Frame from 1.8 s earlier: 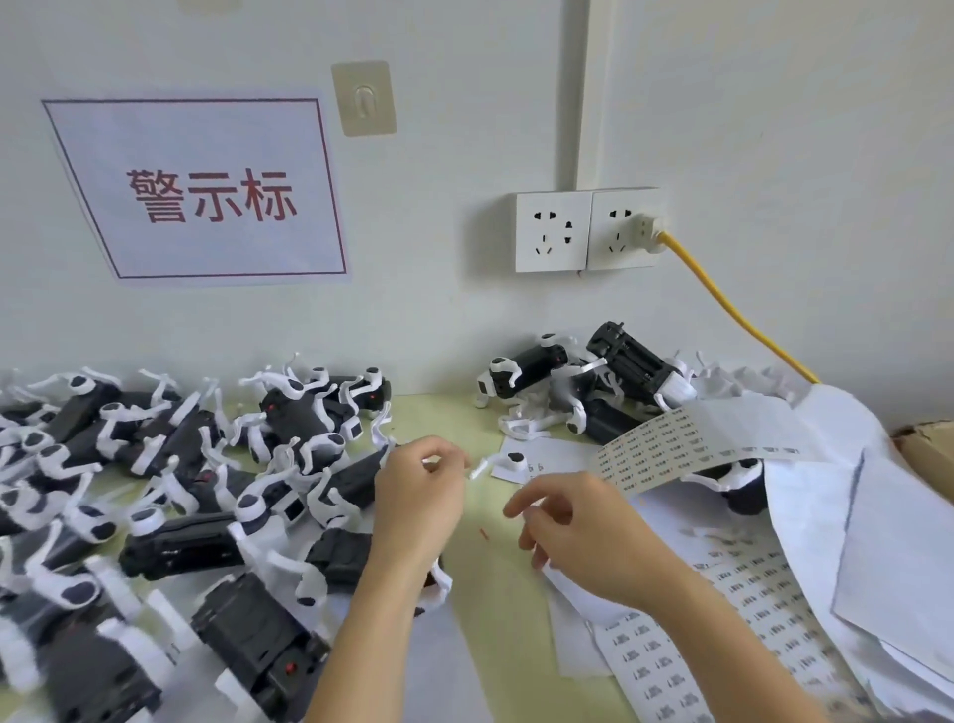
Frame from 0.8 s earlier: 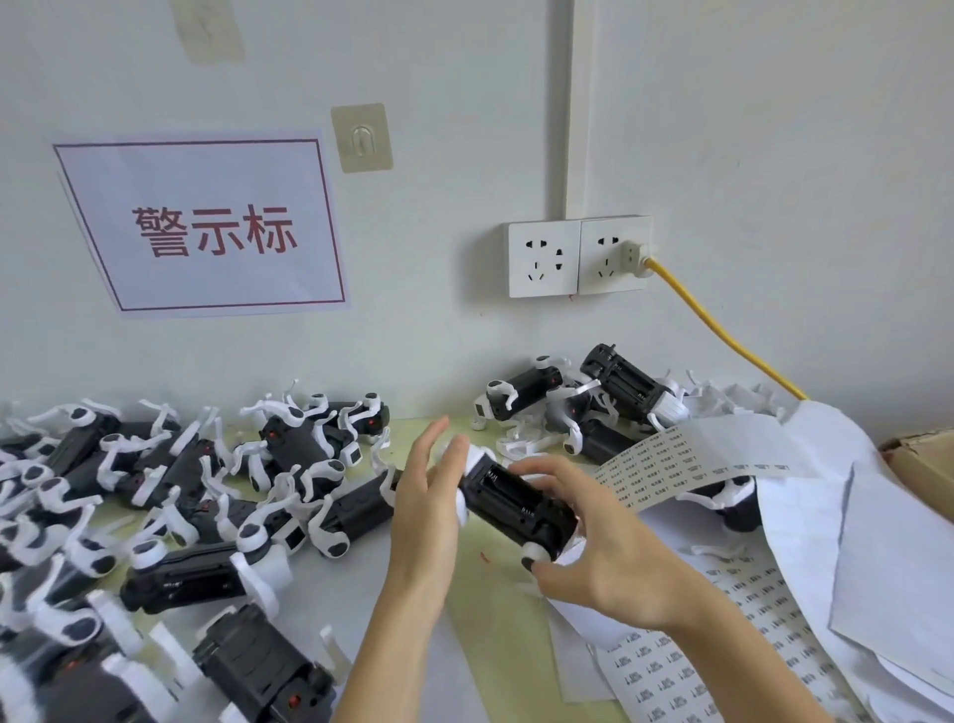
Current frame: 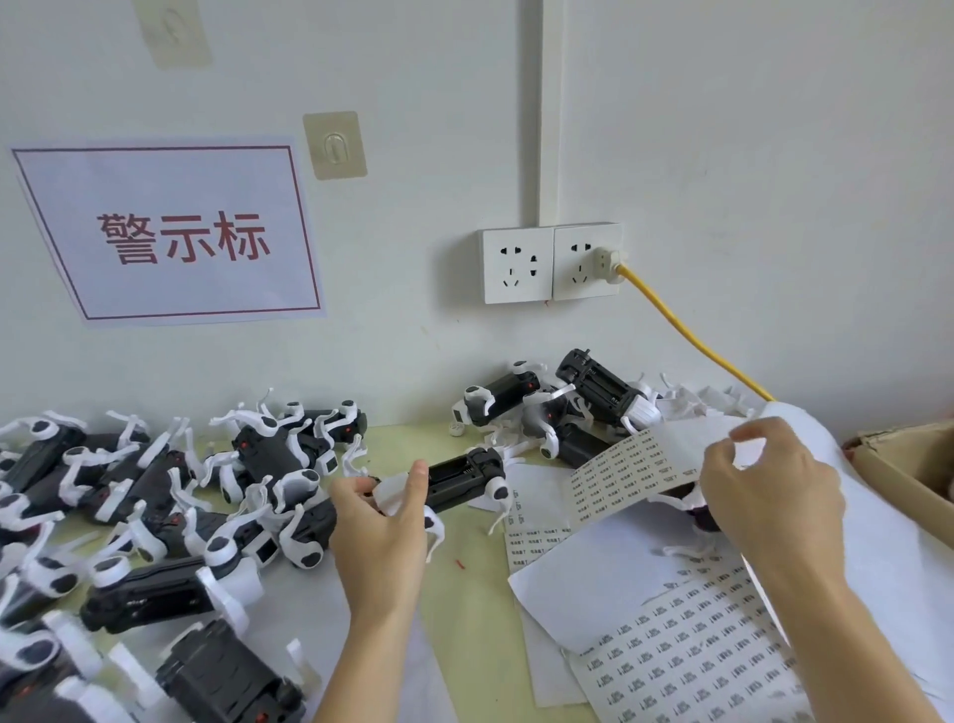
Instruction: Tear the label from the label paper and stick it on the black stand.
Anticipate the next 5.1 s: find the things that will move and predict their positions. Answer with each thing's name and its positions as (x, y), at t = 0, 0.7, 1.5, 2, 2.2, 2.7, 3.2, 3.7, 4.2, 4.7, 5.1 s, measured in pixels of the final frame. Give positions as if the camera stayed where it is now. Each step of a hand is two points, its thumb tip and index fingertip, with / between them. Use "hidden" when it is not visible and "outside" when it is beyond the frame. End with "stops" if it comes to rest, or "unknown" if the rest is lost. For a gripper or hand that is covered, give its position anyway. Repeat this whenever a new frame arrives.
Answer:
black stand with white legs: (447, 483) (424, 481) stops
curled white label sheet: (663, 458) (674, 436) (551, 420) (547, 422) (555, 420) (556, 424) (555, 436) (553, 436) (624, 419) (647, 433) (647, 433)
small printed label: hidden hidden hidden hidden hidden hidden hidden (543, 481) (482, 452) (472, 451) (487, 449)
left hand: (415, 459)/(381, 480) (439, 465)/(415, 451) (517, 444)/(523, 431) (507, 448)/(515, 440) (523, 452)/(536, 453) (541, 462)/(551, 468) (534, 473)/(549, 479) (535, 473)/(551, 486) (468, 451)/(483, 458) (461, 449)/(471, 454) (479, 452)/(495, 459)
right hand: (728, 443)/(727, 433) (706, 424)/(788, 402) (556, 462)/(524, 441) (545, 470)/(539, 480) (551, 459)/(541, 464) (550, 468)/(531, 474) (552, 481)/(531, 491) (553, 485)/(535, 489) (682, 453)/(657, 457) (616, 445)/(586, 413) (507, 499)/(471, 450)

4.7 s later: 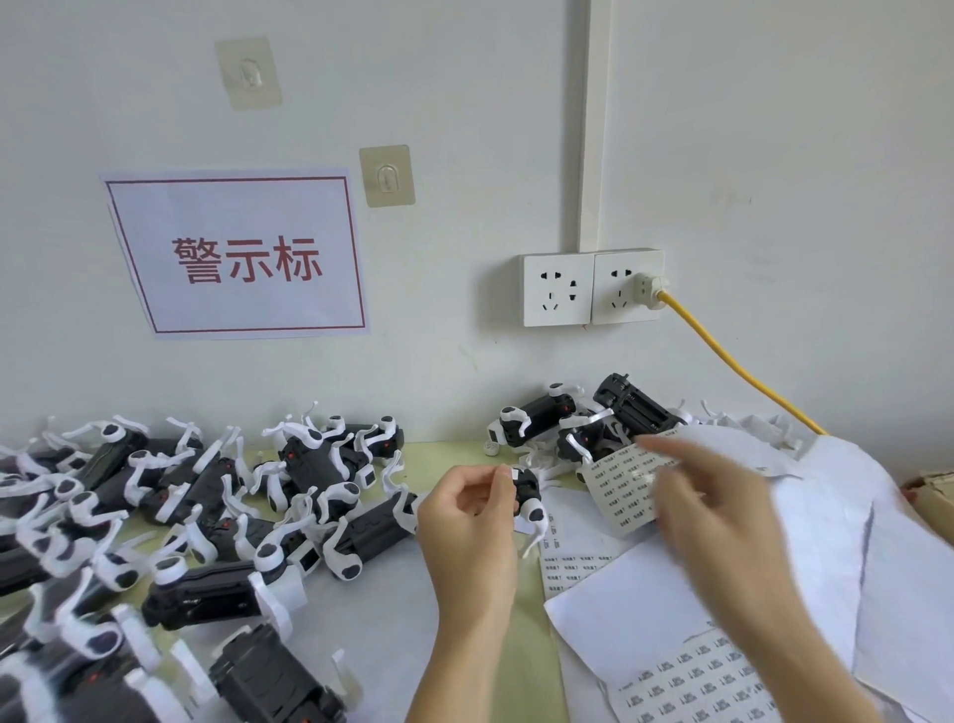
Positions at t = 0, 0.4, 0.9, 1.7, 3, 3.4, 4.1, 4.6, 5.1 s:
black stand with white legs: (519, 493) (519, 493) (499, 497) (531, 496) (561, 523) (564, 523) (560, 517) (549, 519) (523, 507)
small printed label: (511, 473) (527, 471) (622, 477) (575, 494) (568, 500) (566, 500) hidden hidden hidden
left hand: (500, 470)/(510, 476) (518, 474)/(535, 481) (497, 509)/(488, 447) (554, 496)/(515, 461) (573, 519)/(559, 429) (575, 513)/(564, 429) (570, 511)/(575, 444) (555, 500)/(551, 445) (518, 467)/(514, 438)
right hand: (660, 474)/(629, 441) (546, 523)/(513, 472) (616, 493)/(606, 496) (581, 491)/(579, 514) (577, 494)/(578, 517) (575, 493)/(573, 514) (567, 491)/(569, 508) (581, 487)/(579, 488) (613, 470)/(600, 458)

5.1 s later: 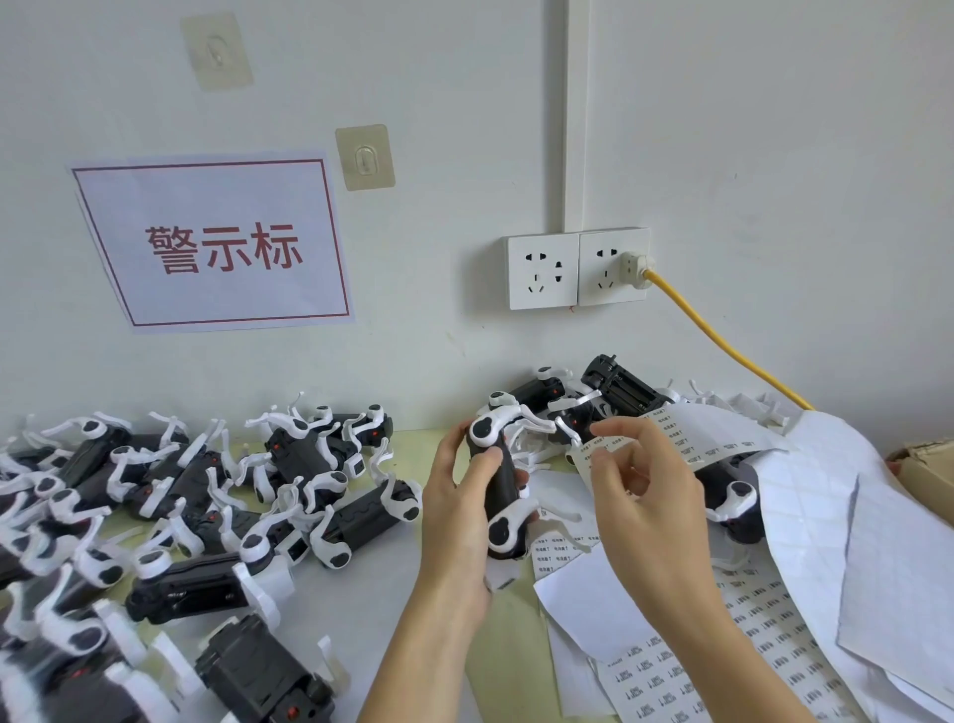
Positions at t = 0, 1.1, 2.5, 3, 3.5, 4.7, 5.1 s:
black stand with white legs: (501, 484) (550, 449) hidden hidden hidden hidden hidden
black stand with white legs: (364, 520) (364, 520) hidden (413, 500) (478, 419) (466, 472) (478, 467)
curled white label sheet: (686, 435) (686, 435) (686, 435) (686, 435) (667, 446) (662, 415) (647, 406)
left hand: (504, 449)/(500, 421) (546, 453)/(526, 431) unknown
right hand: (599, 450)/(585, 437) (617, 421)/(577, 428) unknown

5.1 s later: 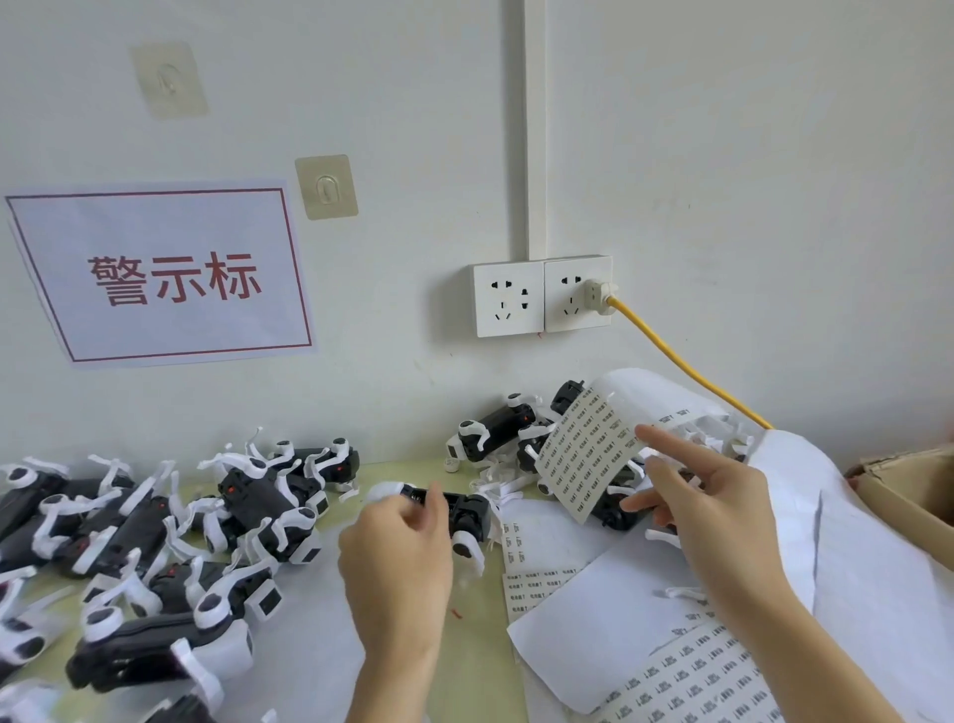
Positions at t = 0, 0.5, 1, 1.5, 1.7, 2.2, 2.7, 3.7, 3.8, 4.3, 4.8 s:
curled white label sheet: (614, 435) (566, 440) (510, 448) (567, 451) (603, 452) (610, 459) (589, 466) (581, 471) stops
left hand: (434, 480)/(432, 544) (479, 496)/(508, 438) (454, 490)/(475, 444) (497, 479)/(502, 427) (557, 477)/(551, 442) (557, 489)/(559, 472) (536, 493)/(551, 495) (537, 502)/(557, 505) (537, 501)/(556, 504) (531, 506)/(550, 514) (528, 509)/(541, 523)
right hand: (651, 458)/(636, 421) (529, 513)/(491, 497) (530, 495)/(529, 511) (569, 483)/(568, 463) (578, 475)/(597, 465) (560, 493)/(552, 511) (556, 492)/(573, 529) (552, 498)/(561, 540) (552, 501)/(574, 548) (544, 502)/(562, 538) (541, 502)/(554, 540)

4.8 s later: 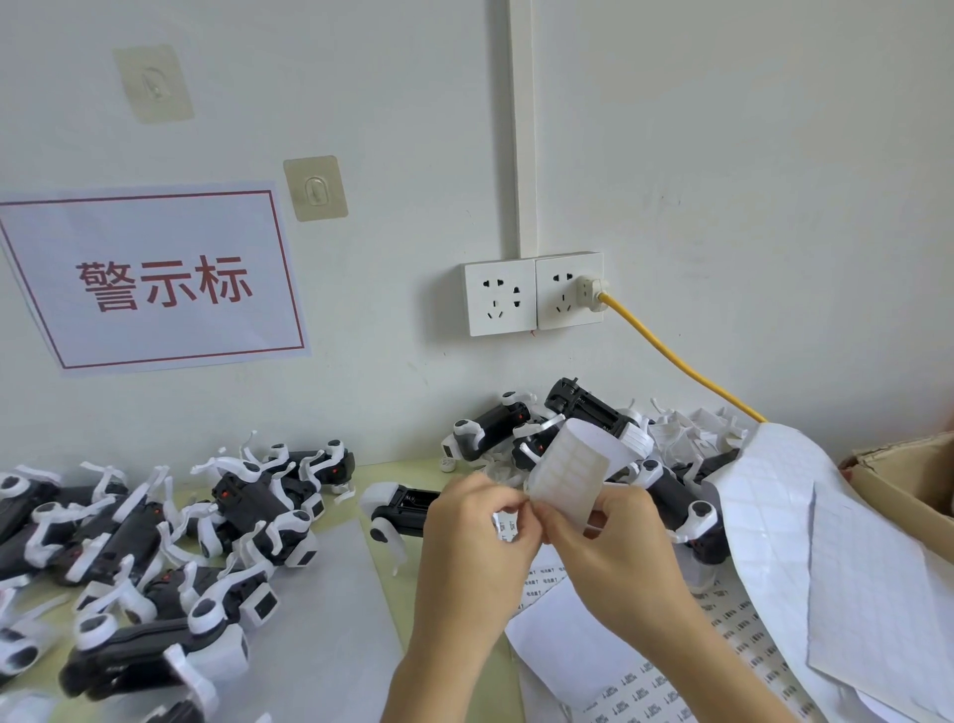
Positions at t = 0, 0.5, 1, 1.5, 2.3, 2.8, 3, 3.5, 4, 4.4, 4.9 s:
black stand with white legs: (410, 510) (410, 510) (410, 510) (410, 510) (410, 510) (410, 510) (447, 513) (433, 506) (475, 509) (502, 526) (513, 523)
curled white label sheet: (575, 471) (582, 466) (578, 465) (630, 467) (688, 503) stops
small printed label: hidden (537, 501) (522, 490) (469, 474) (482, 478) (509, 473) (552, 485) (542, 495) (538, 492) (536, 495) (540, 503)
left hand: (522, 507)/(535, 521) (534, 500)/(544, 504) (517, 490)/(531, 493) (456, 478)/(470, 481) (469, 478)/(484, 487) (488, 493)/(516, 462) (417, 534)/(453, 450) (452, 520)/(430, 486) (509, 495)/(469, 471) (540, 521)/(507, 442) (544, 533)/(529, 454)
right hand: (534, 499)/(548, 537) (549, 498)/(538, 514) (556, 494)/(538, 487) (680, 464)/(672, 472) (497, 551)/(446, 496) (516, 512)/(490, 471) (557, 496)/(545, 492) (540, 499)/(537, 509) (539, 491)/(536, 512) (539, 491)/(539, 513) (553, 501)/(551, 521)

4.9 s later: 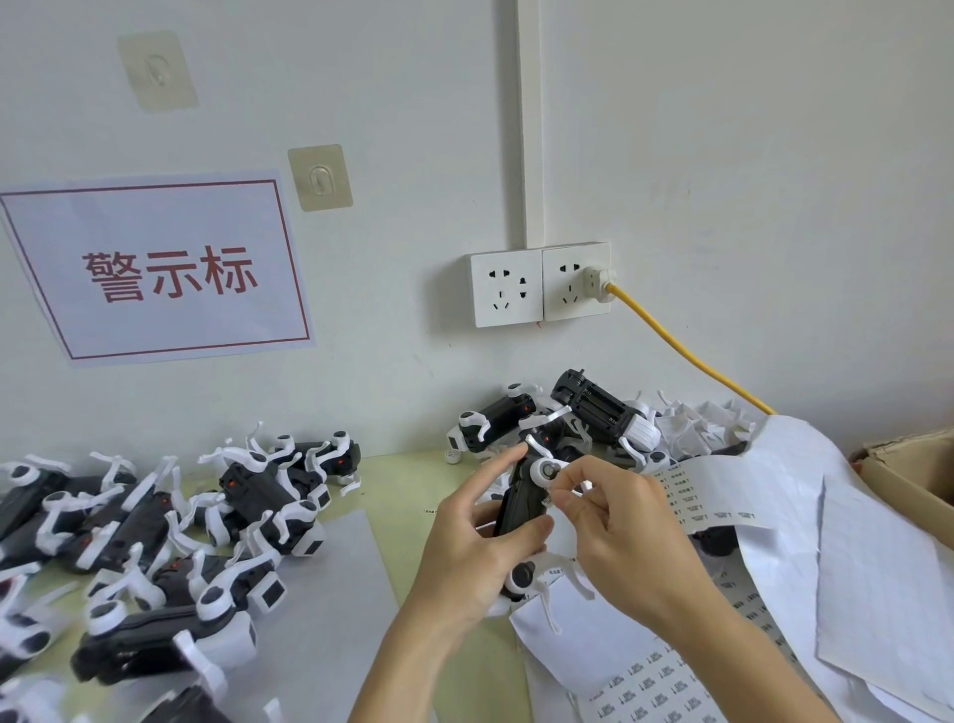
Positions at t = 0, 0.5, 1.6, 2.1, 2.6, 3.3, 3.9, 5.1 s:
black stand with white legs: (523, 510) (521, 511) (514, 505) (514, 508) (512, 509) (483, 506) (511, 493) (515, 452)
small printed label: (547, 493) hidden hidden hidden hidden hidden hidden (543, 467)
left hand: (551, 523)/(536, 444) (554, 524)/(537, 440) (536, 507)/(531, 445) (539, 511)/(534, 447) (538, 516)/(535, 448) (495, 475)/(484, 437) (544, 484)/(537, 435) (447, 450)/(466, 441)
right hand: (560, 492)/(558, 511) (553, 495)/(554, 519) (540, 496)/(535, 506) (535, 489)/(530, 494) (543, 481)/(535, 480) (561, 469)/(555, 468) (537, 465)/(541, 403) (572, 456)/(578, 411)

